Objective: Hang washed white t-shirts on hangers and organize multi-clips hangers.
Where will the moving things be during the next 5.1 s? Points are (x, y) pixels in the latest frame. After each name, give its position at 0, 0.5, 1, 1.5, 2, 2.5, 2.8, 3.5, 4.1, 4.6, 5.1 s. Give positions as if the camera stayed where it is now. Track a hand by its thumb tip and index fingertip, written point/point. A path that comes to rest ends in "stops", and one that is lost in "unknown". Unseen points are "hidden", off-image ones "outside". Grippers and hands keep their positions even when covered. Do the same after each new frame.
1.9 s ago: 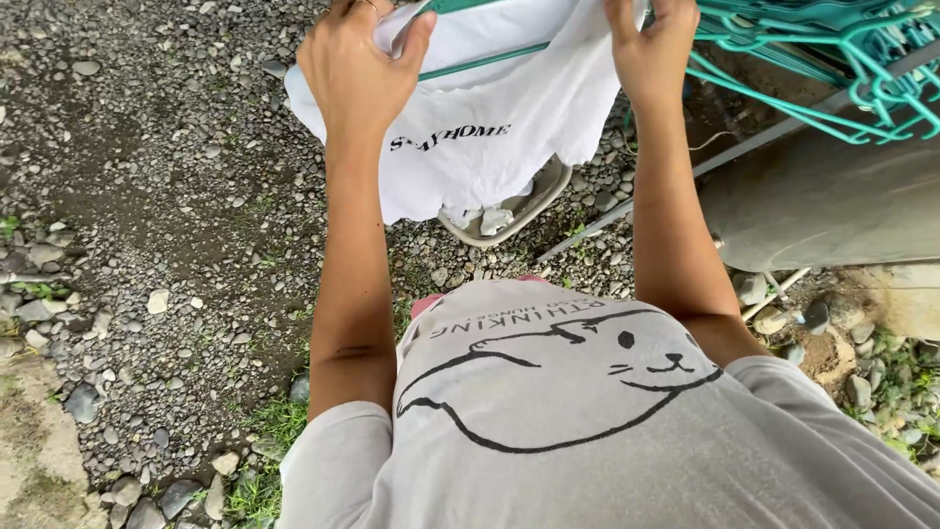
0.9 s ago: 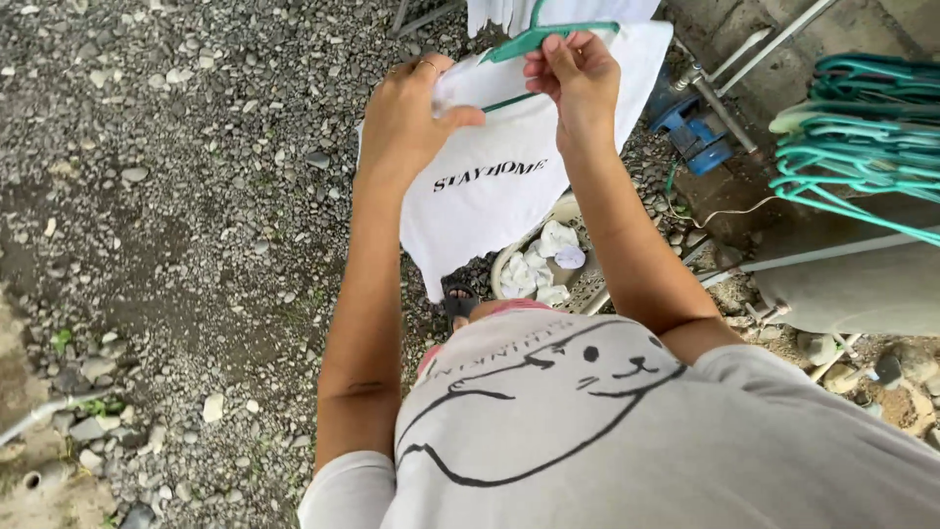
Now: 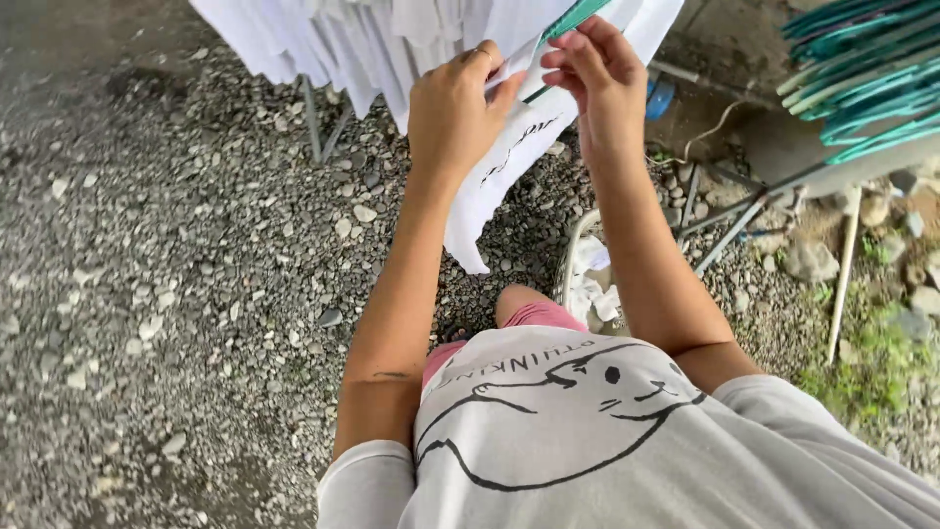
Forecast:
white STAYHOME t-shirt: (517, 147) (576, 103) (595, 40) outside outside (562, 138) stops
slim teal hanger: (570, 26) outside outside outside outside outside hidden hidden hidden hidden hidden
left hand: (521, 73)/(493, 75) outside outside outside outside outside outside (583, 224)/(581, 228) (600, 282)/(597, 283) stops
right hand: (578, 38)/(572, 19) outside outside outside outside outside outside (753, 240)/(739, 237) (627, 294)/(624, 293) (575, 350)/(563, 327) (594, 312)/(590, 293)

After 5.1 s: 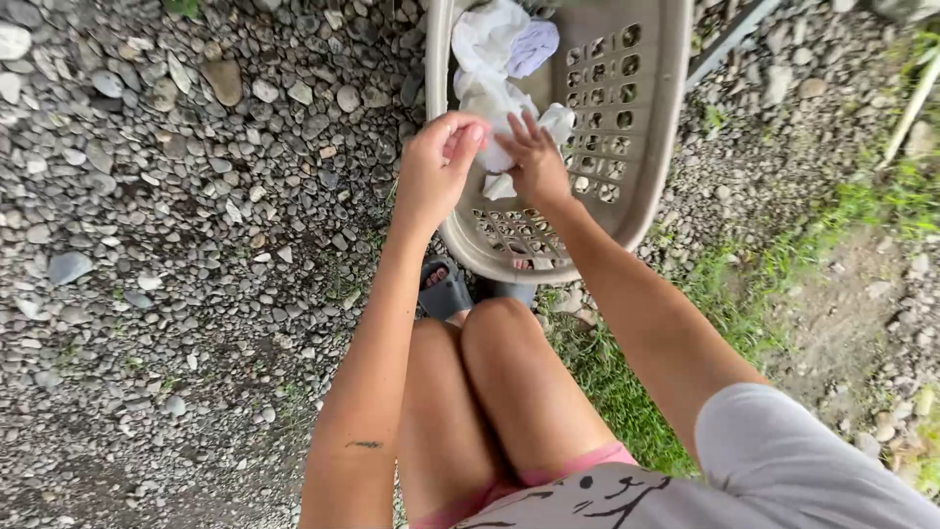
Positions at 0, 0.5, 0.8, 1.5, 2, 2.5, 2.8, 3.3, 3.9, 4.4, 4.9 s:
white miffy print t-shirt: (492, 88) (903, 70) hidden hidden hidden hidden hidden hidden hidden hidden hidden
left hand: (478, 129)/(482, 126) (681, 198)/(600, 84) unknown
right hand: (508, 168)/(497, 132) outside outside unknown

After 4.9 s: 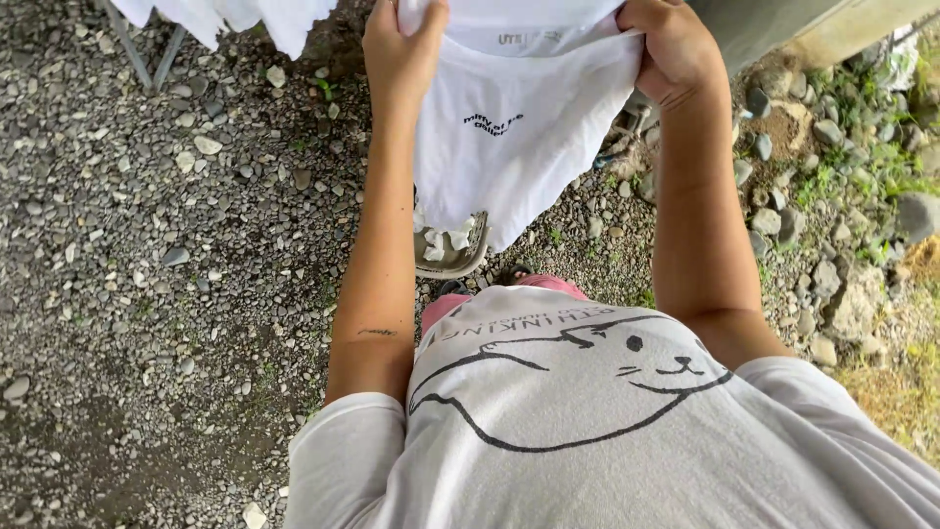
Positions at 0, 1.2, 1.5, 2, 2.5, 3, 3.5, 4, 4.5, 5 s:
white miffy print t-shirt: (499, 118) (654, 52) (665, 50) (679, 3) (621, 2) outside (622, 4) (571, 10) (574, 7) (605, 22)
left hand: outside/(416, 8) outside outside outside outside outside outside outside outside outside
right hand: (621, 17)/(602, 3) outside outside outside outside outside outside outside outside outside

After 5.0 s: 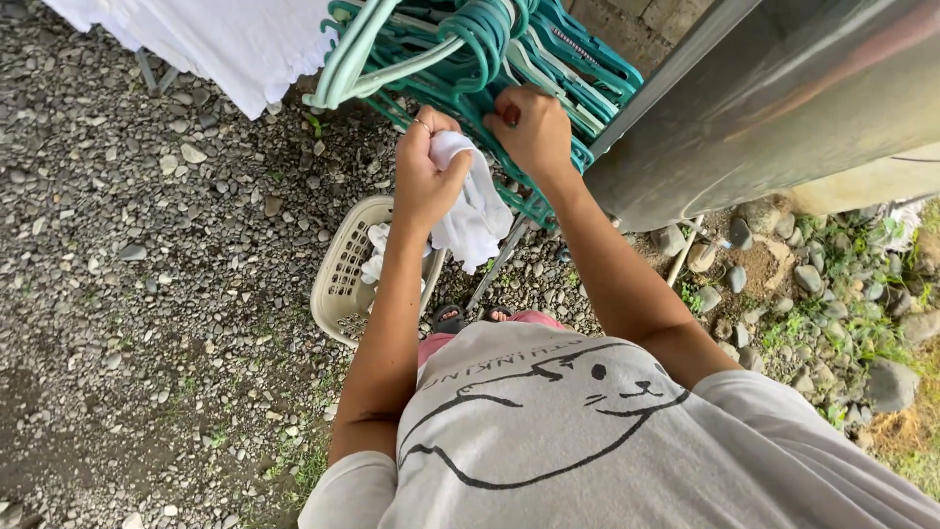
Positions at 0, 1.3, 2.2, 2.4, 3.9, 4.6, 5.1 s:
white miffy print t-shirt: (470, 213) (524, 240) (510, 355) (497, 389) (381, 522) (359, 510) (419, 465)
wide teal hanger: (507, 132) (605, 147) (656, 288) (633, 279) (442, 389) (451, 362) (479, 368)
left hand: (463, 149)/(451, 138) (534, 183)/(526, 171) (464, 293)/(464, 289) (447, 315)/(443, 309) (384, 403)/(362, 413) (417, 380)/(385, 370) (394, 410)/(361, 405)
right hand: (491, 120)/(504, 110) (617, 155)/(627, 181) (682, 279)/(714, 283) (669, 268)/(713, 270) (425, 412)/(460, 372) (430, 380)/(452, 363) (454, 378)/(492, 348)

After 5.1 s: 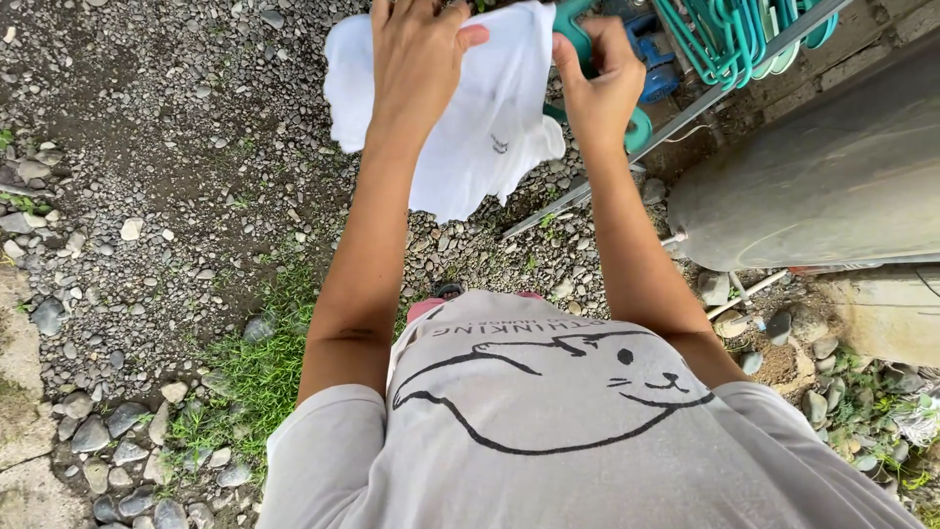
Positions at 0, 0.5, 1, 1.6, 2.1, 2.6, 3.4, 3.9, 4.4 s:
white miffy print t-shirt: (463, 118) (446, 99) (432, 119) (447, 99) (485, 102) (494, 116) (512, 114) (474, 121) (391, 91)
wide teal hanger: (570, 44) (562, 16) (506, 17) (523, 0) outside outside (551, 20) (484, 50) (404, 2)
left hand: (486, 34)/(467, 6) outside (423, 20)/(384, 4) outside (442, 1)/outside outside (458, 17)/(422, 3) unknown
right hand: (549, 31)/(585, 49) (543, 70)/(550, 55) (571, 69)/(565, 65) (615, 76)/(630, 77) (600, 9)/(621, 17) (636, 19)/(650, 4) (664, 11)/(677, 10) (541, 31)/(533, 34) unknown

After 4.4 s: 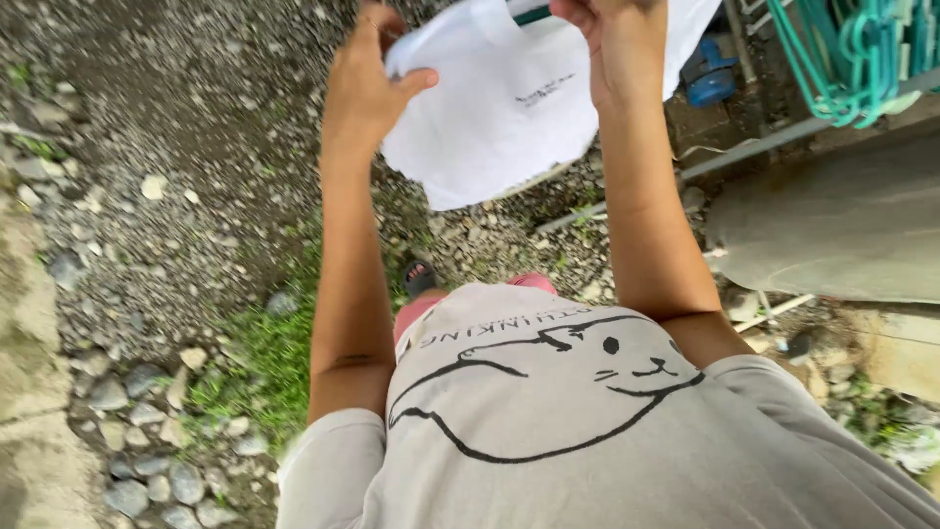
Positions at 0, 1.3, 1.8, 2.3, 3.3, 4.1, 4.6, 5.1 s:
white miffy print t-shirt: (507, 103) outside outside outside outside outside outside outside
wide teal hanger: (540, 10) outside outside outside outside outside outside outside
left hand: (448, 73)/(404, 19) outside outside outside outside outside outside outside

